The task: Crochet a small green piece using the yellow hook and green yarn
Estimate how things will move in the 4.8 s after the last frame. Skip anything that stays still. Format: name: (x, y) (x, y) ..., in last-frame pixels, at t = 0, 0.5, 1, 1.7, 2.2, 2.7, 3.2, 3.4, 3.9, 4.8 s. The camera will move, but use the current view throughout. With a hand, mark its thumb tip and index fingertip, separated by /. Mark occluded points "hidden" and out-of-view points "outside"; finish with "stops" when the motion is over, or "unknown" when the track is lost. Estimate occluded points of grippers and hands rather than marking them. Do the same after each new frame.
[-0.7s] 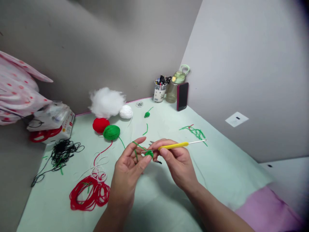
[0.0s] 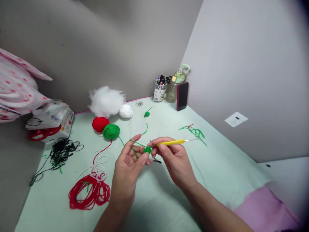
yellow crochet hook: (173, 142) (175, 149) (171, 148) (166, 144) (171, 145) (173, 142) (172, 142) (173, 145) (180, 148) (180, 144)
small green crochet piece: (148, 150) (148, 151) (148, 150) (151, 153) (150, 151) (147, 151) (147, 152) (149, 153) (142, 157) (147, 156)
left hand: (150, 150)/(140, 136) (148, 150)/(138, 137) (149, 147)/(143, 140) (148, 148)/(144, 138) (150, 150)/(144, 139) (149, 150)/(143, 138) (148, 149)/(144, 138) (150, 151)/(139, 135) (145, 154)/(145, 138) (150, 150)/(148, 148)
right hand: (160, 144)/(154, 144) (151, 151)/(153, 150) (147, 150)/(152, 148) (151, 148)/(154, 147) (155, 147)/(153, 147) (162, 141)/(155, 144) (160, 142)/(154, 146) (156, 148)/(149, 150) (166, 148)/(158, 148) (166, 144)/(158, 145)

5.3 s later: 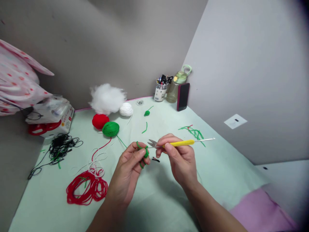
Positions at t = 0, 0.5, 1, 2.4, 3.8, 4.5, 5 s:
yellow crochet hook: (181, 143) (181, 145) (179, 146) (186, 170) (169, 153) (166, 156) (167, 152)
small green crochet piece: (146, 153) (147, 154) (147, 153) (181, 222) (161, 174) (150, 170) (154, 168)
left hand: (146, 148)/(144, 148) (148, 148)/(145, 149) (149, 147)/(146, 148) (156, 216)/(151, 175) unknown
right hand: (166, 144)/(159, 146) (166, 144)/(159, 145) (164, 145)/(156, 146) (181, 191)/(168, 203) (163, 167)/(166, 167) (152, 164)/(154, 163) (155, 160)/(157, 158)

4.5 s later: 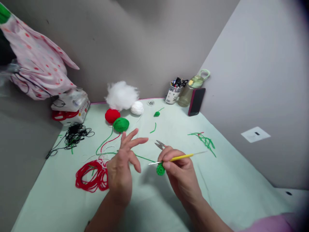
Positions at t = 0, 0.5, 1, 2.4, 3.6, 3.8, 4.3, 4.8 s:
yellow crochet hook: (179, 158) (179, 154) (185, 155) (184, 150) (185, 164) (170, 199) (184, 161) (190, 161)
small green crochet piece: (161, 169) (165, 167) (163, 160) (153, 162) (157, 169) (157, 168) (158, 167) (154, 169)
left hand: (123, 143)/(139, 175) (141, 137)/(138, 158) (151, 157)/(154, 160) (153, 156)/(149, 145) (156, 163)/(152, 148) (155, 161)/(152, 148) (157, 165)/(154, 150) (153, 165)/(151, 151)
right hand: (163, 163)/(165, 162) (167, 159)/(168, 158) (166, 155)/(167, 154) (174, 150)/(165, 157) (168, 163)/(159, 166) (159, 172)/(151, 166) (166, 160)/(160, 160) (173, 162)/(164, 166)

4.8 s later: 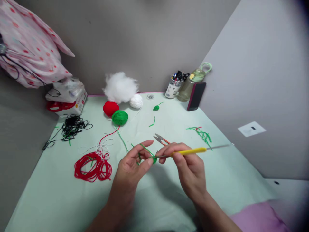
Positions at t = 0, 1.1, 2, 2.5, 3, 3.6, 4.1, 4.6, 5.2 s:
yellow crochet hook: (190, 151) (193, 152) (188, 162) (182, 154) (189, 150) (190, 152) (187, 153) (190, 155) (193, 152)
left hand: (153, 155)/(151, 142) (153, 153)/(151, 143) (155, 155)/(151, 143) (154, 154)/(152, 143) (153, 156)/(150, 144) (152, 153)/(151, 142) (154, 155)/(154, 153) (154, 155)/(152, 147) (153, 155)/(152, 153)
right hand: (173, 152)/(164, 156) (179, 153)/(169, 156) (164, 158)/(156, 157) (169, 152)/(160, 153) (175, 151)/(164, 154) (173, 153)/(164, 154) (171, 152)/(162, 153) (171, 152)/(162, 153) (177, 149)/(167, 150)

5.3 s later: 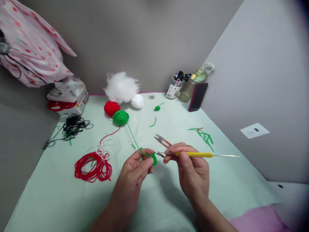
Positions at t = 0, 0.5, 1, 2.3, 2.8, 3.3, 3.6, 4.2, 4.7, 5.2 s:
yellow crochet hook: (197, 155) (194, 156) (196, 170) (171, 197) (175, 194) (183, 155) (182, 159) (193, 155) (194, 157) (195, 159)
left hand: (153, 155)/(152, 153) (154, 156)/(153, 155) (157, 158)/(152, 151) (155, 158)/(147, 142) (155, 157)/(150, 143) (153, 158)/(149, 144) (154, 159)/(151, 145) (153, 157)/(151, 156) stops
right hand: (181, 152)/(170, 153) (176, 153)/(166, 154) (170, 161)/(161, 161) (162, 170)/(151, 166) (161, 166)/(152, 162) (165, 155)/(159, 155) (162, 158)/(156, 158) (175, 153)/(168, 154) (175, 156)/(167, 157) (174, 157)/(167, 158)

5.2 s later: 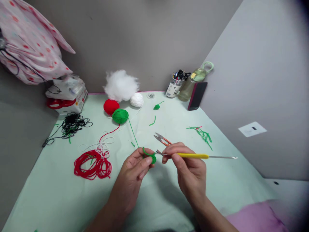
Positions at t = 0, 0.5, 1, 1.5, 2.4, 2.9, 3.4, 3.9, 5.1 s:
yellow crochet hook: (194, 156) (191, 160) (201, 166) (202, 176) (178, 191) (185, 157) (185, 149) (200, 195) (190, 158)
left hand: (154, 155)/(152, 155) (158, 158)/(156, 145) (154, 157)/(151, 145) (154, 159)/(149, 145) (156, 158)/(150, 142) (155, 157)/(153, 147) (153, 155)/(152, 148) (155, 160)/(150, 147) (153, 158)/(150, 144)
right hand: (173, 154)/(166, 155) (169, 157)/(162, 158) (172, 163)/(164, 164) (169, 166)/(161, 166) (161, 165)/(152, 162) (166, 156)/(159, 157) (174, 151)/(167, 158) (171, 175)/(158, 174) (172, 158)/(164, 160)

